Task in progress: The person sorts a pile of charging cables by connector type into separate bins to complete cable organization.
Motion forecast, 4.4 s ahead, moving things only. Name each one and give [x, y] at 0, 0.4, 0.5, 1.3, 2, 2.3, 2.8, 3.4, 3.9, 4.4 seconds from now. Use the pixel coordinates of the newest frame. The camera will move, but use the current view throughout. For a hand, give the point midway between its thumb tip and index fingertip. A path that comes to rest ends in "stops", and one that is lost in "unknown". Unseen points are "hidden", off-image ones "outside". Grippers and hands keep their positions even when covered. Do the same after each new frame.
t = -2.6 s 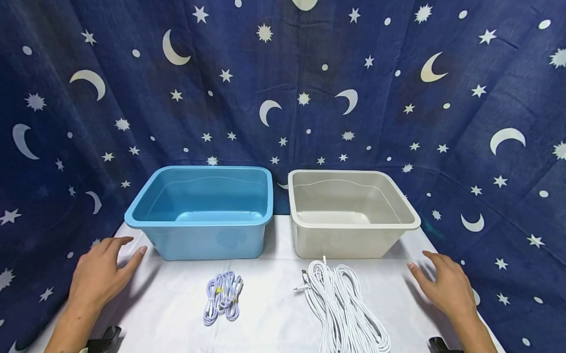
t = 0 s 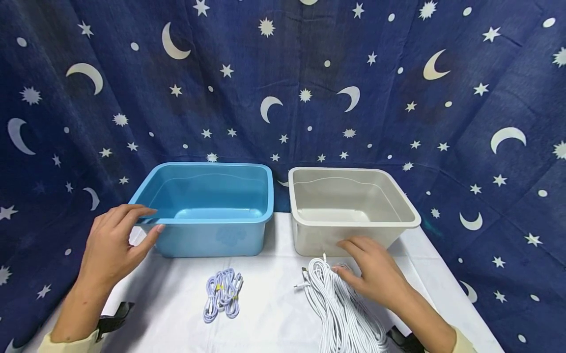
lavender cable with yellow tie: [234, 295] [234, 295] [234, 295] [234, 295] [234, 295] [234, 295] [231, 300] [239, 299] [256, 302] [252, 300]
left hand: [156, 221] [170, 221] [173, 221] [182, 225] stops
right hand: [338, 257] [315, 261] [306, 264] [252, 279] [229, 283] [224, 290] [218, 292] [225, 290] stops

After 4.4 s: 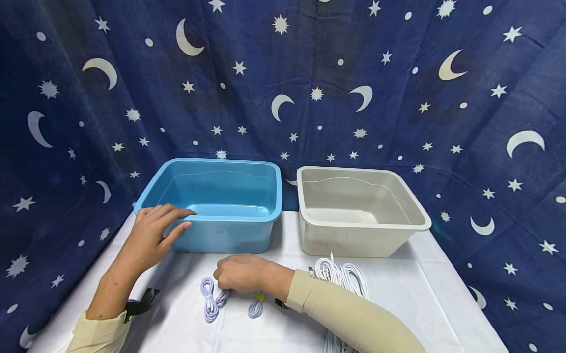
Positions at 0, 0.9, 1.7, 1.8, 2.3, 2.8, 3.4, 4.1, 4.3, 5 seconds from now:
coiled lavender charging cable: [225, 291] [218, 280] [219, 238] [221, 232] [240, 209] [243, 204] hidden hidden hidden hidden
right hand: [230, 290] [224, 277] [219, 240] [221, 234] [240, 211] [244, 206] [245, 207] [248, 207] [247, 208] [249, 225]

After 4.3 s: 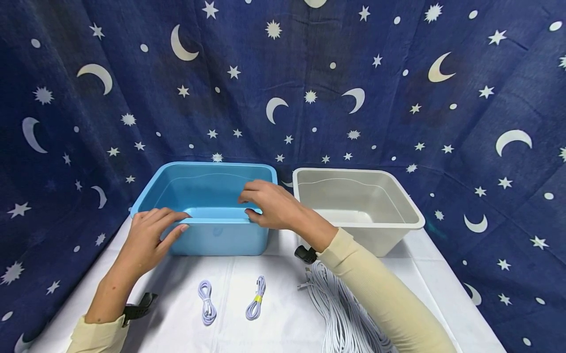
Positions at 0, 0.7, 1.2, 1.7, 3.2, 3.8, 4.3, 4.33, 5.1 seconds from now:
lavender cable with yellow tie: [256, 298] [256, 298] [256, 298] [256, 298] [256, 300] [253, 297] [246, 286] [246, 284] [240, 265]
right hand: [243, 210] [245, 226] [245, 249] [249, 266] [259, 300] [258, 298] [251, 285] [251, 284] [242, 268]

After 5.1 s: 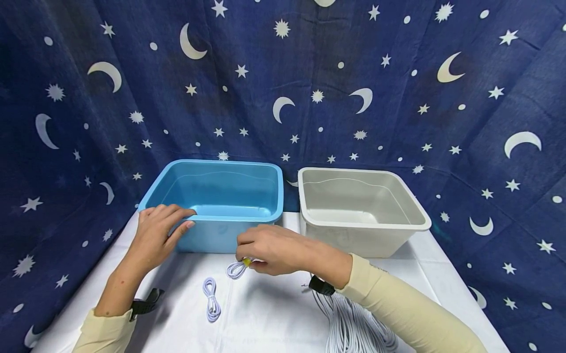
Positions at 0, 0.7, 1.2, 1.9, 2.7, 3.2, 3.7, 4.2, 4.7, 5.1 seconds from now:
lavender cable with yellow tie: [246, 263] [243, 236] [249, 211] [248, 215] hidden hidden hidden hidden hidden hidden
right hand: [248, 266] [243, 237] [250, 214] [252, 203] [251, 204] [245, 213] [234, 229] [222, 254] [216, 273] [214, 280]

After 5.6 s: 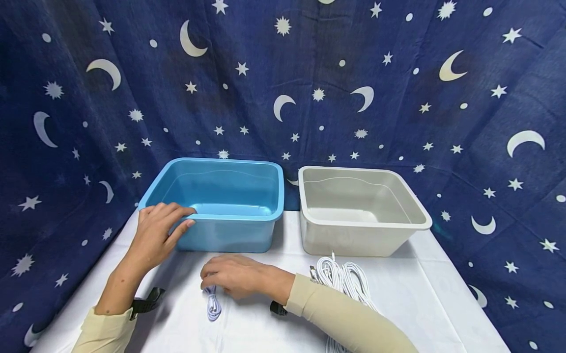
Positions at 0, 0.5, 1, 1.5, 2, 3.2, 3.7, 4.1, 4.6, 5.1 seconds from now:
lavender cable with white tie: [212, 299] [214, 300] [212, 299] [208, 292] [208, 277] [225, 213] [234, 202] [239, 211] hidden hidden
right hand: [213, 287] [213, 299] [214, 298] [210, 290] [211, 275] [229, 212] [239, 202] [239, 201] [244, 202] [253, 209]

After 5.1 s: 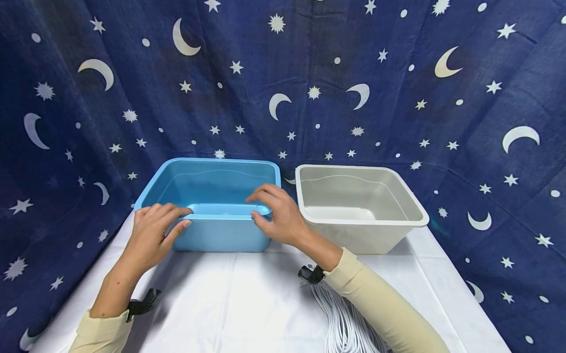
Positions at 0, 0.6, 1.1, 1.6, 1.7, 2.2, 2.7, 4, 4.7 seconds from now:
left hand: [190, 220] [191, 219] [196, 220] [214, 218] [218, 218] [249, 218] [287, 225] [329, 222] [328, 222]
right hand: [250, 209] [268, 216] [286, 222] [304, 233] [308, 235] [329, 248] [336, 267] [334, 300] [337, 295]

